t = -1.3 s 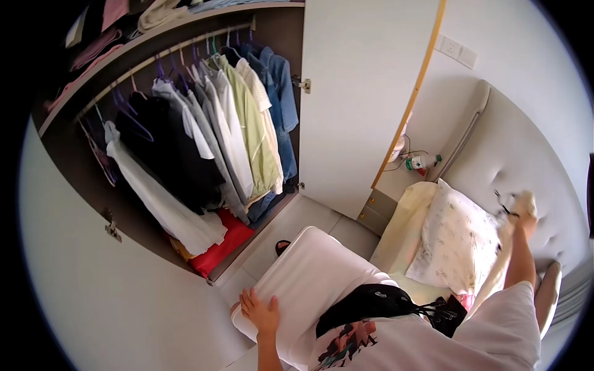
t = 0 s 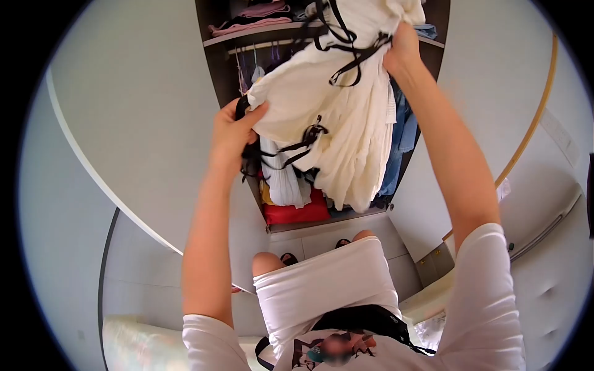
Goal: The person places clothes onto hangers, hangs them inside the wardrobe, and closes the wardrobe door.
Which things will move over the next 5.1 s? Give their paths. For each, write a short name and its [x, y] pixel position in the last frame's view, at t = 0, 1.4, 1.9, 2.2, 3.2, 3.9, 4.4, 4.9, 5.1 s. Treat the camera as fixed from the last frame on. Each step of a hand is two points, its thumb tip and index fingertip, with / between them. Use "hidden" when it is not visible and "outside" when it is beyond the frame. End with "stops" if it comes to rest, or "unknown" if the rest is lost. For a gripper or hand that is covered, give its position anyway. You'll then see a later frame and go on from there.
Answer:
cream dress with black straps: [334, 111] [317, 203] [297, 219] [290, 227] [296, 236] [298, 231] [291, 228] [300, 234] [300, 233]
plain purple hanger: [280, 80] [280, 80] [280, 80] [274, 80] [273, 71] [275, 74] [293, 121] [358, 178] [365, 197]
left hand: [268, 106]/[264, 108] [292, 205]/[295, 197] [291, 209]/[284, 208] [293, 214]/[289, 208] [296, 225]/[292, 223] [298, 218]/[295, 219] [288, 190]/[289, 192] [284, 174]/[283, 176] [287, 165]/[286, 168]
right hand: [387, 15]/[375, 9] [329, 169]/[319, 166] [314, 179]/[309, 171] [286, 97]/[290, 88] [284, 71]/[288, 74] [287, 78]/[287, 80] [314, 150]/[314, 150] [362, 160]/[359, 162] [385, 183]/[378, 189]

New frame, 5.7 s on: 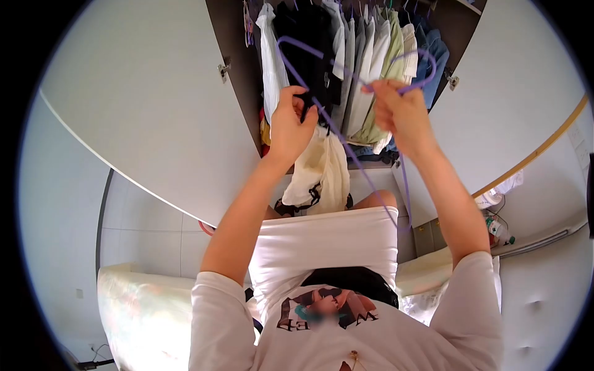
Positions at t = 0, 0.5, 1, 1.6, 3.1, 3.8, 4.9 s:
cream dress with black straps: [320, 172] [315, 138] [322, 139] [333, 139] [285, 154] [277, 105] [271, 97]
plain purple hanger: [357, 107] [356, 63] [383, 66] [348, 110] [232, 41] [239, 12] [246, 19]
left hand: [315, 114]/[303, 95] [310, 194]/[299, 172] [293, 187]/[291, 179] [362, 185]/[355, 183] [285, 52]/[283, 51] [273, 164]/[265, 155] [273, 172]/[266, 163]
right hand: [377, 83]/[367, 92] [386, 17]/[373, 29] [406, 19]/[395, 28] [339, 68]/[340, 74] [397, 111]/[391, 127] [318, 20]/[316, 28] [278, 16]/[281, 19]

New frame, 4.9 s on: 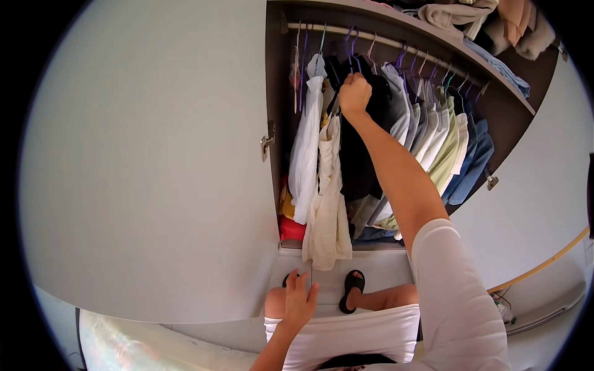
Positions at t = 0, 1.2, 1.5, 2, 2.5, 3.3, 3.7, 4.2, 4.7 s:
cream dress with black straps: [328, 195] [330, 196] [323, 187] [329, 183] [327, 212] stops
notched purple hanger: [303, 74] [303, 74] [303, 74] [303, 74] [303, 74] [304, 75] [304, 77] [299, 70] [314, 98]
left hand: [316, 287]/[306, 274] [291, 285]/[280, 277] [291, 280]/[281, 274] [292, 279]/[283, 274] [293, 279]/[283, 275] [290, 284]/[280, 276] [290, 283]/[280, 275] [290, 284]/[281, 278] [290, 286]/[283, 283]
right hand: [349, 73]/[349, 79] [320, 198]/[328, 197] [326, 129]/[328, 121] [320, 200]/[328, 192] [317, 184]/[319, 179] [309, 92]/[315, 88] [307, 96]/[313, 85] [304, 86]/[306, 88] [331, 129]/[331, 129]

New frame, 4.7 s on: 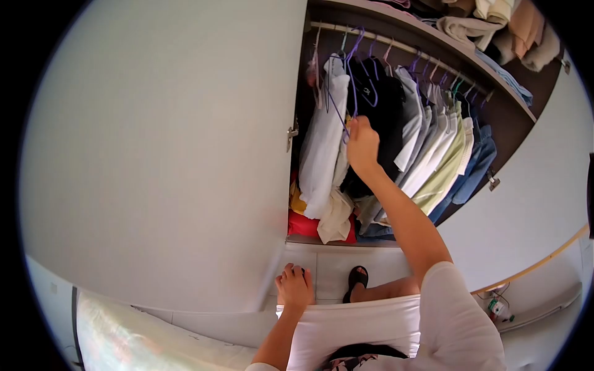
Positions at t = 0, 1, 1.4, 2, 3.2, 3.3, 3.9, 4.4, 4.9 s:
notched purple hanger: [343, 93] [420, 331] [400, 316] [379, 315] [310, 305] [309, 302] outside outside outside
left hand: [307, 272]/[299, 271] [400, 325]/[394, 328] [381, 315]/[376, 319] [359, 314]/[355, 314] outside outside outside outside outside
right hand: [355, 122]/[355, 122] [464, 356]/[462, 351] outside outside [321, 317]/[319, 322] [320, 320]/[318, 325] outside outside outside

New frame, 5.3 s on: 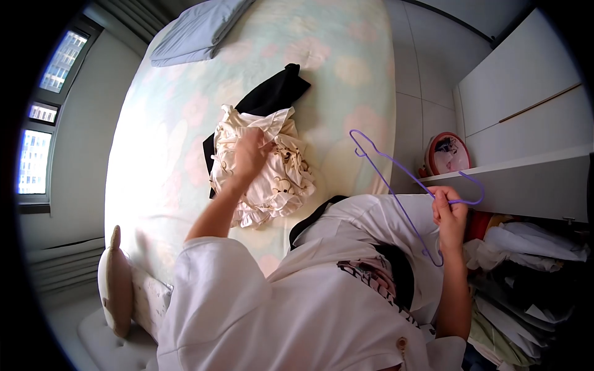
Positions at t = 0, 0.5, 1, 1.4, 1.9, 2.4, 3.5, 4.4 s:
notched purple hanger: [408, 188] [414, 183] [465, 157] [508, 193] [536, 175] [528, 176] [484, 229] [496, 223]
cream printed shorts: [281, 181] [283, 134] [449, 135] [484, 220] [496, 193] [480, 157] [458, 164] [500, 182]
cream ruffled top: [243, 144] [336, 167] stops
left hand: [267, 147]/[260, 134] [267, 117]/[271, 113] [382, 76]/[395, 62] [459, 205]/[476, 169] [477, 108]/[496, 103] [442, 60]/[447, 54] [485, 119]/[481, 116] [519, 140]/[515, 128]
right hand: [440, 191]/[431, 192] [443, 192]/[436, 187] [461, 164]/[461, 146] [500, 188]/[501, 170] [517, 203]/[523, 189] [509, 207]/[519, 191] [506, 248]/[499, 237] [513, 231]/[510, 220]

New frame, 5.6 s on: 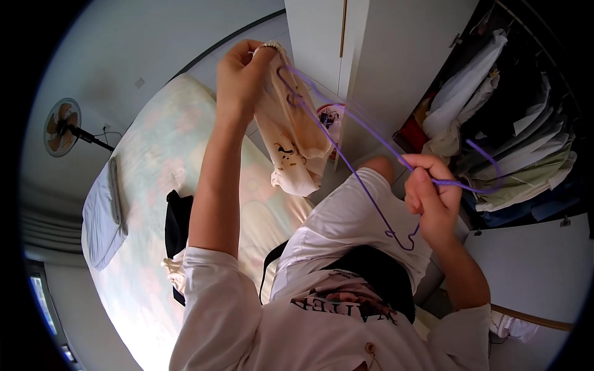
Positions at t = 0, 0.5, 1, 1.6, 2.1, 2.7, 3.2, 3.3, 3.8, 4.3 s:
notched purple hanger: [367, 153] [373, 142] [378, 166] [366, 165] [393, 141] [383, 135] [393, 144] [387, 142] [349, 141] [332, 136]
cream printed shorts: [292, 130] [315, 80] [313, 119] [292, 136] [348, 76] [324, 89] [346, 96] [331, 101] [270, 114] [305, 118]
left hand: [270, 50]/[273, 54] [293, 125]/[289, 98] [265, 92]/[262, 84] [300, 78]/[308, 64] [322, 121]/[321, 103] [313, 142]/[314, 120] [296, 157]/[283, 141] [273, 139]/[261, 130] [217, 104]/[210, 95] [308, 206]/[296, 195]
right hand: [419, 170]/[404, 161] [420, 124]/[406, 118] [411, 130]/[401, 130] [397, 156]/[387, 153] [433, 134]/[420, 124] [431, 125]/[418, 119] [438, 119]/[426, 111] [434, 117]/[422, 109] [389, 93]/[387, 96] [342, 66]/[343, 73]

